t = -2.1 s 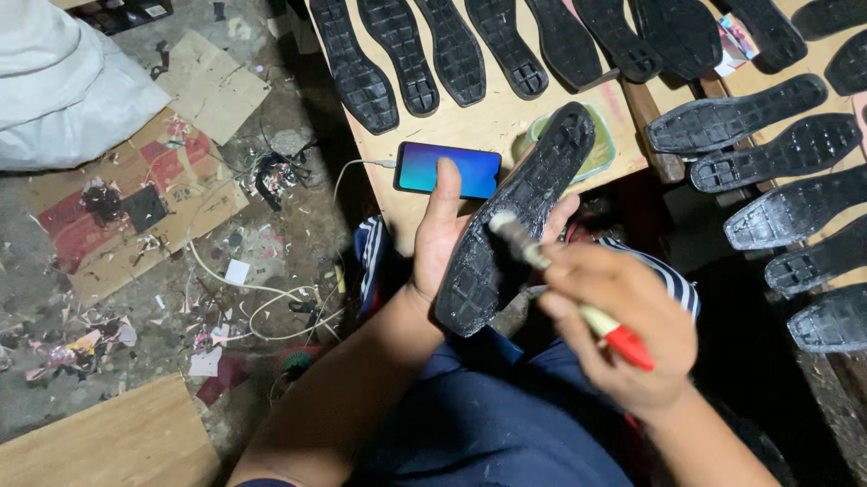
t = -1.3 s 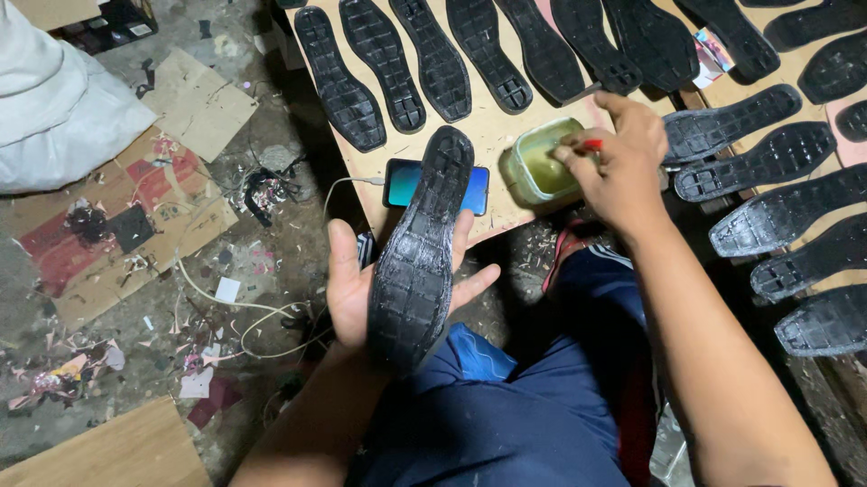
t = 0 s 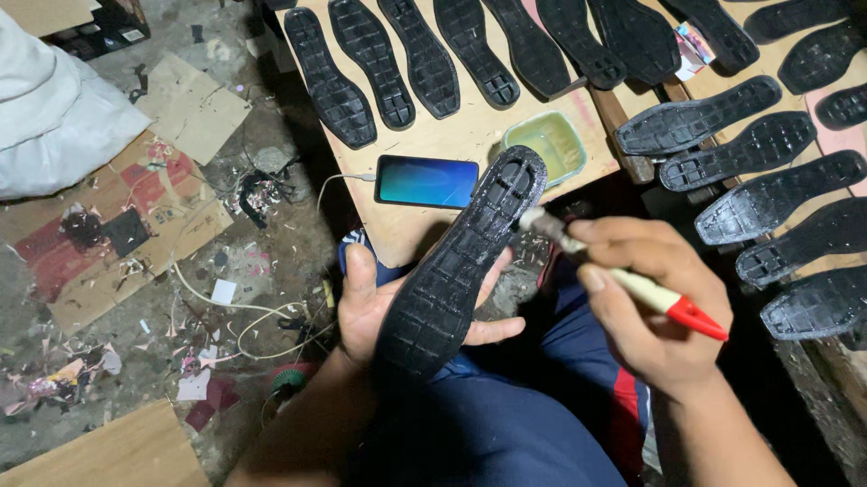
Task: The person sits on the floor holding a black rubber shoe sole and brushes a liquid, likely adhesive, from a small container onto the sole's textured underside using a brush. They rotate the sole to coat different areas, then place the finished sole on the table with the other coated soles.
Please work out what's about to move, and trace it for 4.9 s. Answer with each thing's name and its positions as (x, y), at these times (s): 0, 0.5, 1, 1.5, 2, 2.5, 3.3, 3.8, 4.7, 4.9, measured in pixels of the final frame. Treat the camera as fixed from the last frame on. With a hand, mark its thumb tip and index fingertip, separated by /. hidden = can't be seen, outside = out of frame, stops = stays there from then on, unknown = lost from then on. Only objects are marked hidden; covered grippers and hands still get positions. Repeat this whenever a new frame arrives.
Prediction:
red-tipped glue brush: (623, 277) (582, 298) (581, 336) (542, 399) (574, 154) (591, 164) (554, 330) (550, 388) (520, 390) (593, 275)
black rubber shoe sole: (458, 264) (467, 255) (469, 226) (455, 198) (440, 224) (433, 215) (463, 182) (472, 182) (506, 223) (508, 245)
left hand: (345, 246)/(483, 234) (356, 219)/(498, 237) (362, 182)/(498, 181) (354, 162)/(475, 158) (346, 199)/(461, 177) (340, 192)/(453, 170) (368, 160)/(475, 152) (380, 159)/(493, 140) (404, 187)/(536, 196) (414, 208)/(533, 215)
right hand: (584, 277)/(593, 259) (556, 299)/(560, 283) (551, 336)/(551, 316) (517, 383)/(515, 366) (552, 158)/(556, 143) (573, 171)/(577, 151) (517, 330)/(520, 312) (507, 381)/(508, 362) (474, 380)/(483, 351) (553, 267)/(564, 248)

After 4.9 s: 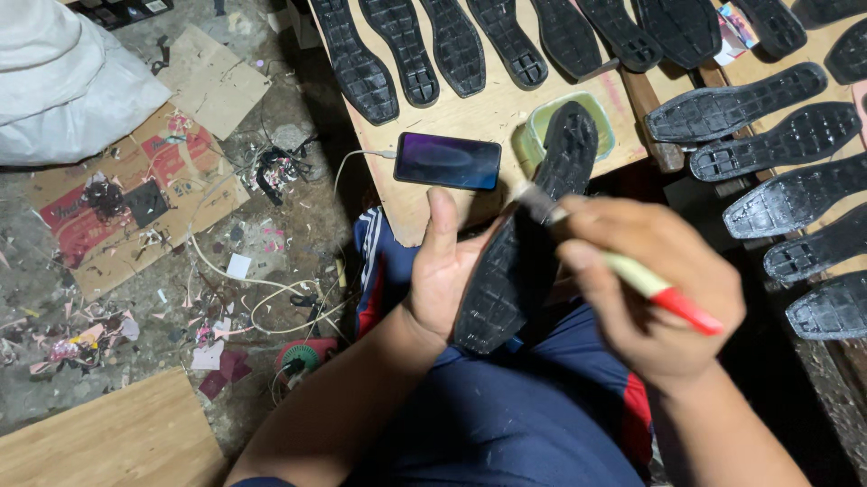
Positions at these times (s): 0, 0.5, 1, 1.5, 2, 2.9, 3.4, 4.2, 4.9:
red-tipped glue brush: (614, 261) (554, 345) (619, 339) (519, 343) (609, 234) (633, 265) (643, 315) (589, 288) (674, 316)
black rubber shoe sole: (526, 230) (485, 212) (446, 240) (469, 265) (464, 293) (452, 286) (458, 286) (468, 256) (533, 326)
left hand: (432, 188)/(553, 200) (380, 181)/(510, 163) (338, 190)/(480, 165) (377, 208)/(503, 196) (376, 226)/(509, 217) (363, 218)/(495, 212) (365, 212)/(501, 203) (433, 178)/(484, 176) (561, 200)/(608, 275)
right hand: (573, 251)/(586, 232) (524, 321)/(530, 300) (577, 340)/(583, 305) (491, 353)/(492, 321) (576, 230)/(587, 217) (606, 265)/(618, 249) (606, 311)/(620, 298) (586, 270)/(558, 252) (747, 280)/(648, 252)

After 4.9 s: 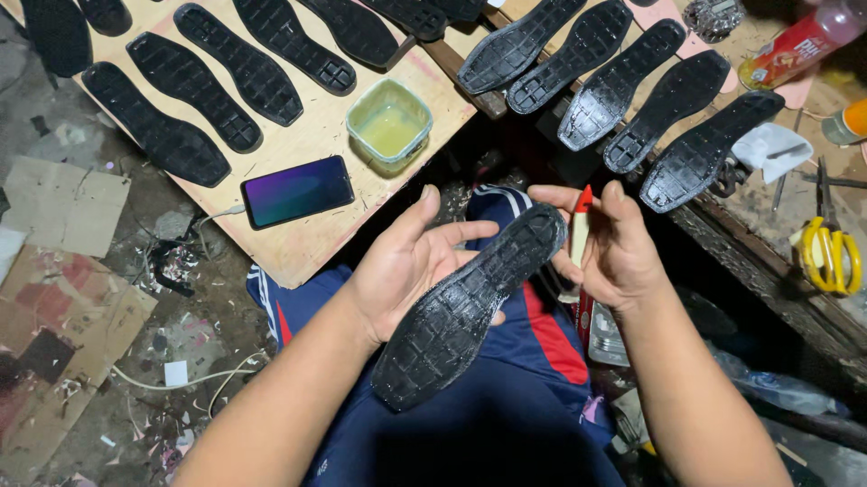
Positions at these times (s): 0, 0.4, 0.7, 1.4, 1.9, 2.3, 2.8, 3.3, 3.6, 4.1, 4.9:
red-tipped glue brush: (577, 243) (571, 243) (578, 276) (570, 294) (561, 298) (718, 249) (754, 219) (796, 220) (820, 221) (590, 193) (424, 121)
black rubber shoe sole: (465, 308) (465, 316) (463, 304) (465, 276) (516, 274) (740, 187) (788, 162) (761, 173) (720, 206) stops
black rubber shoe sole: hidden hidden hidden hidden hidden hidden hidden (321, 373) (331, 380) (347, 396) (320, 369)
left hand: (429, 186)/(504, 233) (440, 195)/(501, 246) (346, 177)/(451, 180) (330, 175)/(402, 165) (418, 126)/(496, 135) (388, 204)/(443, 214) (290, 281)/(338, 273) (260, 308)/(293, 292) (322, 370)/(277, 332) (363, 385)/(346, 363) (273, 361)/(299, 315)
right hand: (616, 186)/(535, 196) (565, 237)/(535, 237) (599, 231)/(545, 270) (612, 242)/(514, 271) (645, 272)/(496, 262) (805, 240)/(710, 170) (862, 147)/(779, 118) (801, 154)/(759, 174) (787, 192)/(799, 189) (590, 186)/(577, 179) (398, 132)/(395, 112)

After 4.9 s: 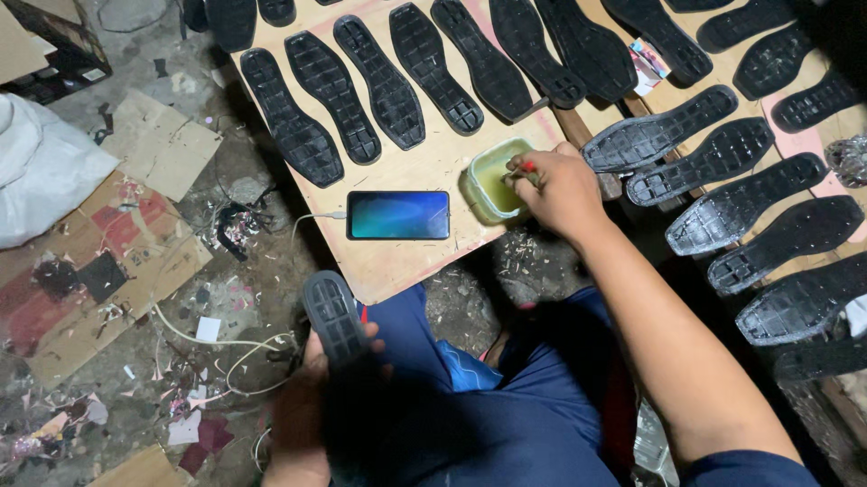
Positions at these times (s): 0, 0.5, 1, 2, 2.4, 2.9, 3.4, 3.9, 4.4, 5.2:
red-tipped glue brush: (523, 169) (569, 180) (590, 233) (569, 288) (580, 300) (579, 296) (549, 357) (597, 240) (530, 168) (602, 266)
black rubber shoe sole: (352, 372) (361, 369) (430, 353) (452, 360) (451, 364) (441, 362) (429, 359) (438, 362) (411, 354) (418, 327)
left hand: (316, 354)/(343, 312) (354, 339)/(376, 285) (429, 361)/(442, 255) (455, 386)/(464, 263) (450, 393)/(465, 269) (425, 388)/(464, 262) (417, 372)/(450, 255) (419, 374)/(464, 268) (375, 372)/(431, 286) (373, 351)/(449, 237)
right hand: (494, 172)/(497, 153) (554, 187)/(560, 169) (601, 229)/(590, 215) (551, 291)/(563, 273) (564, 292)/(577, 277) (568, 307)/(575, 293) (528, 352)/(538, 334) (571, 250)/(577, 231) (504, 172)/(516, 159) (596, 281)/(597, 263)

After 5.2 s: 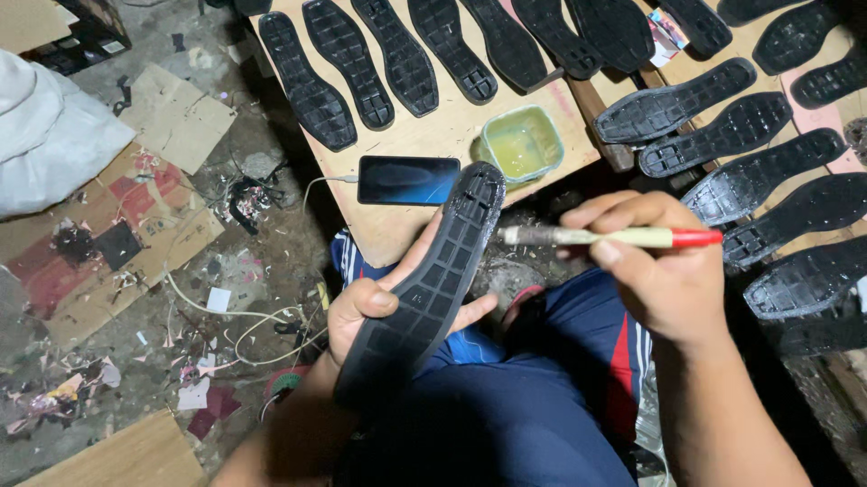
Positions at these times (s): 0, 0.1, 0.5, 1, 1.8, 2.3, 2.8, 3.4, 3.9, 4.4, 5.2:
red-tipped glue brush: (610, 237) (597, 264) (617, 272) (604, 302) (581, 327) (587, 328) (578, 358) (569, 343) (569, 339) (562, 338) (567, 363)
black rubber shoe sole: (424, 288) (433, 288) (439, 292) (435, 267) (462, 239) (471, 216) (477, 201) (499, 178) (527, 208) (534, 209) (508, 185)
left hand: (380, 306)/(458, 205) (386, 309)/(467, 209) (391, 315)/(478, 217) (380, 256)/(471, 191) (414, 255)/(486, 172) (406, 233)/(481, 159) (418, 219)/(487, 145) (436, 213)/(501, 127) (465, 212)/(539, 159) (474, 208)/(541, 160) (452, 190)/(517, 124)
right hand: (602, 251)/(605, 233) (585, 281)/(589, 262) (589, 274)/(597, 262) (577, 311)/(579, 294) (560, 331)/(562, 314) (572, 335)/(574, 314) (558, 358)/(560, 340) (549, 344)/(556, 326) (553, 352)/(554, 325) (544, 357)/(544, 329) (557, 376)/(560, 359)

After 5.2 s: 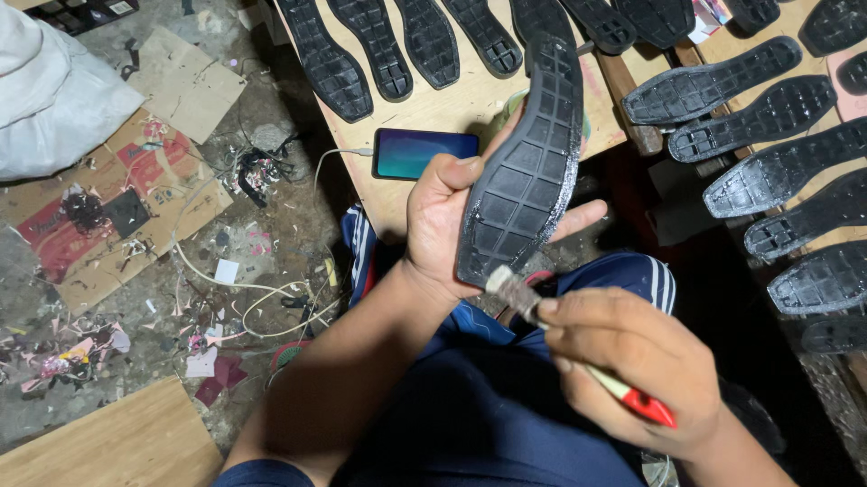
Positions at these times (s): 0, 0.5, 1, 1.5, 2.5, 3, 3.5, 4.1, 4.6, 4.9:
red-tipped glue brush: (580, 349) (586, 364) (558, 349) (592, 123) (627, 194) (579, 273) (545, 350) (624, 251) (605, 283) (634, 255)
black rubber shoe sole: (528, 165) (524, 169) (518, 175) (404, 199) (475, 222) (488, 199) (490, 198) (510, 227) (508, 235) (501, 251)
left hand: (470, 168)/(541, 101) (470, 177)/(533, 97) (466, 177)/(528, 106) (306, 180)/(426, 116) (398, 192)/(476, 142) (414, 198)/(468, 129) (403, 181)/(477, 123) (412, 191)/(529, 156) (418, 213)/(525, 167) (400, 210)/(530, 188)
right hand: (569, 361)/(573, 345) (543, 350)/(560, 326) (527, 371)/(527, 344) (574, 129)/(580, 112) (632, 192)/(629, 185) (558, 268)/(571, 256) (509, 347)/(530, 328) (601, 247)/(622, 231) (568, 274)/(594, 257) (607, 249)/(626, 238)

